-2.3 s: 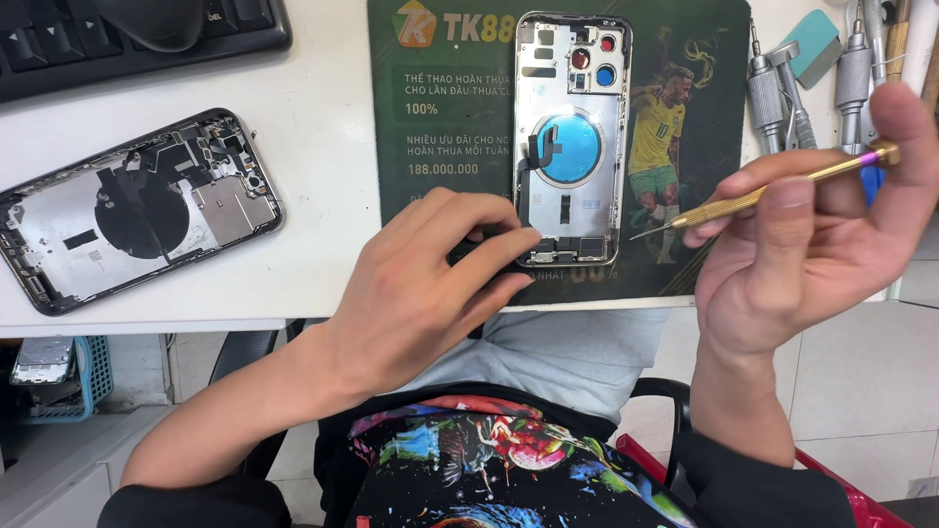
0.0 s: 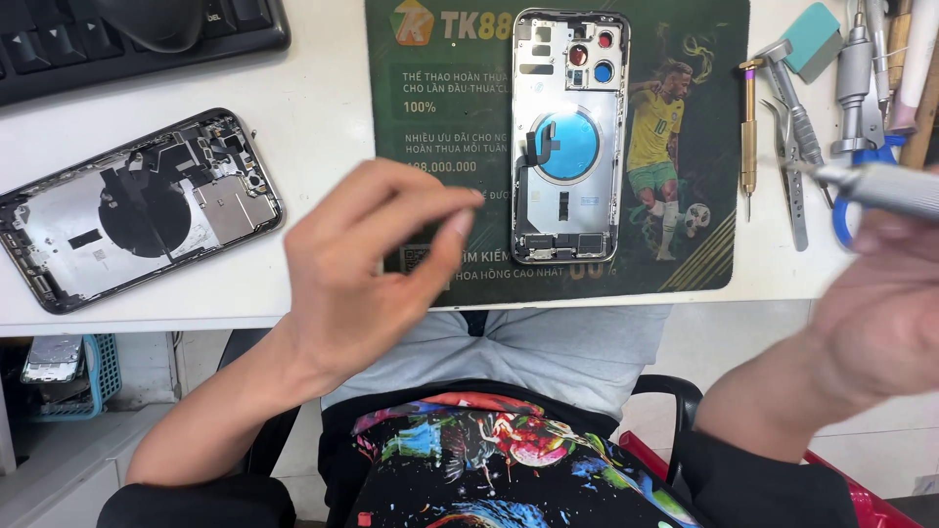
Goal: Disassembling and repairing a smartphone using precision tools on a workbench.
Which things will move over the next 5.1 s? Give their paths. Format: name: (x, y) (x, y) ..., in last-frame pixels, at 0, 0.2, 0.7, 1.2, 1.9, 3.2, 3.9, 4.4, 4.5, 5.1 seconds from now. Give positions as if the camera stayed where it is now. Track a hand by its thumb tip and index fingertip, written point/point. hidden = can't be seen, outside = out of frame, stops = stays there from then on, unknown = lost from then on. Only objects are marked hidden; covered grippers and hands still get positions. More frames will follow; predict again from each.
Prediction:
silver precision screwdriver: (888, 188) (780, 185) (696, 189) (681, 212) (679, 226) (678, 193) outside (656, 29) (604, 59) (639, 36)
left hand: (464, 209)/(478, 199) (520, 261)/(532, 268) (532, 283)/(546, 258) (528, 276)/(551, 252) (531, 284)/(550, 262) (536, 269)/(547, 262) (533, 277)/(555, 258) stops
right hand: outside (902, 157)/(828, 164) (727, 179)/(732, 163) (672, 197)/(723, 156) (664, 215)/(730, 175) (652, 201)/(746, 135) outside (617, 50)/outside (576, 74)/outside (604, 49)/outside

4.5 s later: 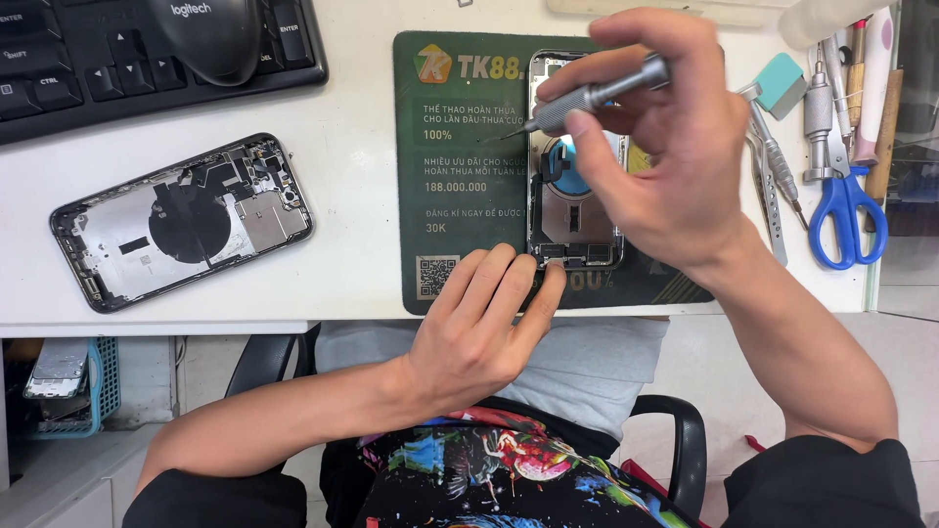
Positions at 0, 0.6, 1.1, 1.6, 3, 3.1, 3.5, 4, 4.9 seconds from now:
silver precision screwdriver: (590, 98) (618, 82) (710, 174) (693, 204) (594, 44) (586, 41) (539, 43) (662, 127) (636, 228)
left hand: (542, 285)/(553, 271) (537, 284)/(552, 268) (539, 287)/(557, 263) (535, 279)/(558, 263) (533, 295)/(553, 266) (531, 297)/(553, 267) (528, 295)/(551, 268) (533, 304)/(552, 265) (565, 269)/(550, 265)
right hand: (568, 109)/(603, 41) (591, 90)/(646, 26) (706, 174)/(797, 111) (688, 208)/(769, 156) (584, 49)/(603, 32) (565, 48)/(593, 21) (527, 50)/(536, 34) (647, 104)/(676, 53) (627, 216)/(665, 162)

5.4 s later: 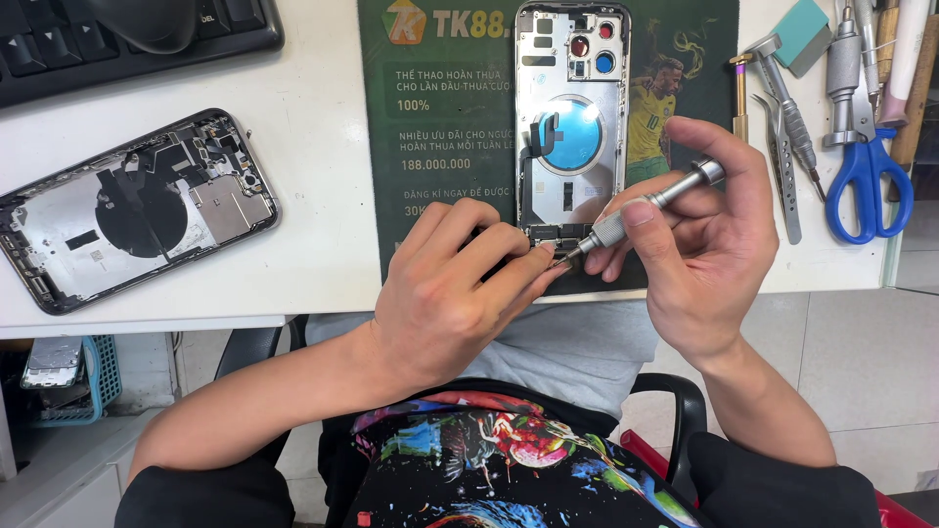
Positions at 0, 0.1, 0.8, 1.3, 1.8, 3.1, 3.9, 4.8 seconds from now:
silver precision screwdriver: (640, 210) (640, 210) (669, 230) (653, 231) hidden (602, 248) (729, 194) (740, 196)
left hand: (564, 257)/(544, 249) (563, 257)/(543, 250) (558, 255)/(540, 249) (559, 255)/(538, 251) (557, 255)/(537, 251) (550, 252)/(533, 257) (565, 285)/(546, 266) (599, 251)/(570, 230)
right hand: (633, 199)/(675, 140) (634, 199)/(676, 139) (649, 240)/(745, 182) (631, 240)/(715, 187) (615, 243)/(614, 245) (577, 263)/(575, 209) (729, 180)/(806, 117) (751, 165)/(788, 94)

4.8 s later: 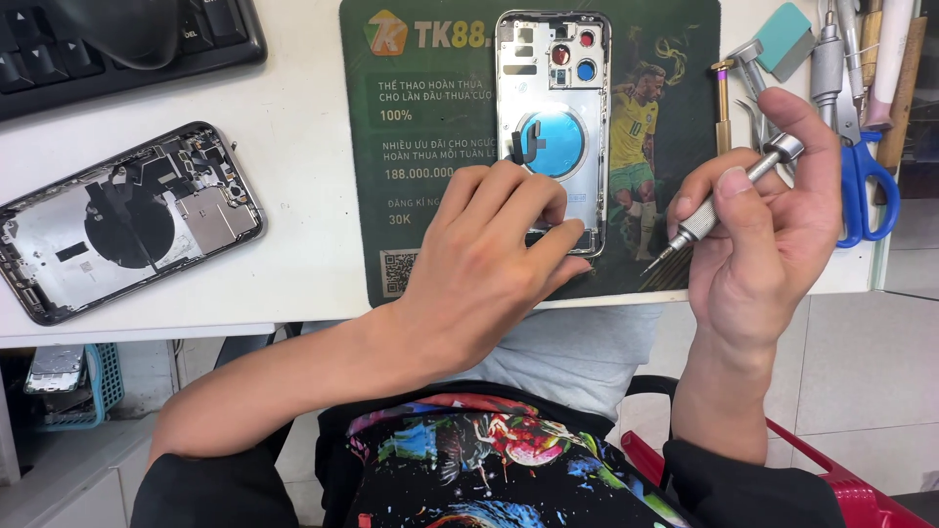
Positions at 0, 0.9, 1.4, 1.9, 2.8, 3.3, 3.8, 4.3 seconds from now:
left hand: (585, 257)/(554, 237) (563, 264)/(525, 234) (540, 274)/(519, 244) (512, 251)/(507, 253) (539, 328)/(495, 302) (541, 349)/(445, 352) (534, 312)/(458, 318) (533, 313)/(456, 319)

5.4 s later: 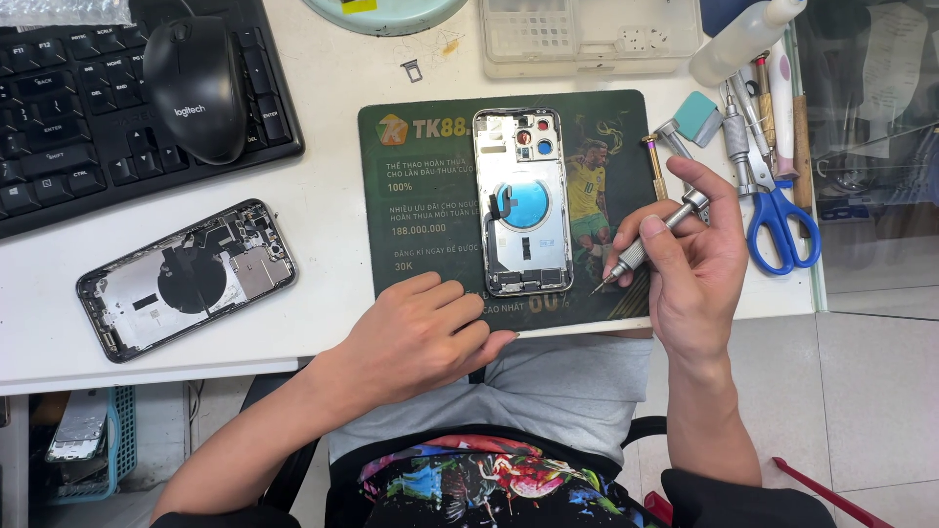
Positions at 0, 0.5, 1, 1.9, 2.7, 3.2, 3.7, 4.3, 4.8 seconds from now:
left hand: (514, 334)/(449, 347) (515, 333)/(448, 347) (514, 333)/(449, 347) (515, 332)/(450, 346) (515, 332)/(450, 345) (514, 332)/(449, 346) (515, 332)/(450, 345) (517, 333)/(456, 341) (428, 239)/(417, 197)

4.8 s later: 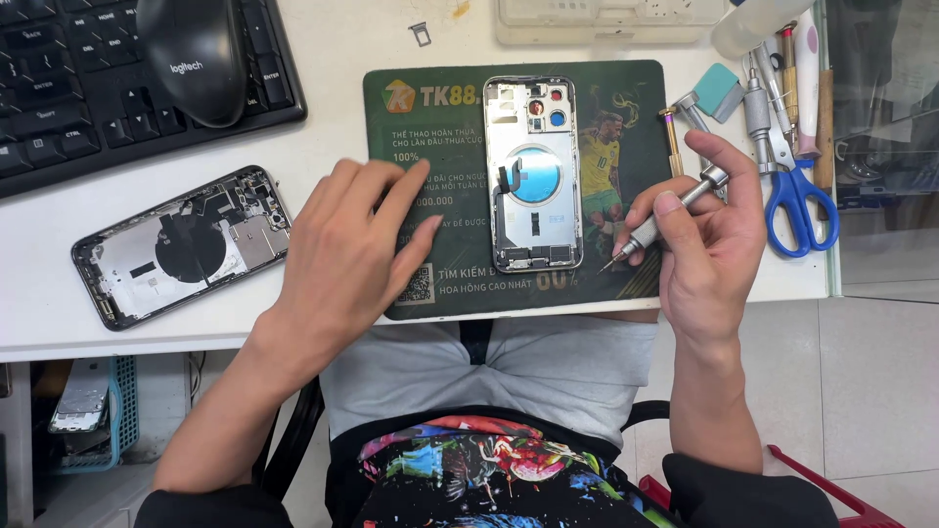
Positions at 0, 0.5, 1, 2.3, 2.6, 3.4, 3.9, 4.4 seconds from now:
left hand: (434, 213)/(423, 167) (446, 210)/(446, 197) (450, 219)/(450, 208) (517, 316)/(489, 296) (514, 314)/(489, 293) stops
right hand: (661, 193)/(690, 140) (663, 194)/(690, 142) (673, 190)/(703, 139) (654, 196)/(701, 142) (653, 196)/(701, 141) (661, 214)/(722, 172) (654, 219)/(723, 170) (645, 221)/(711, 174)

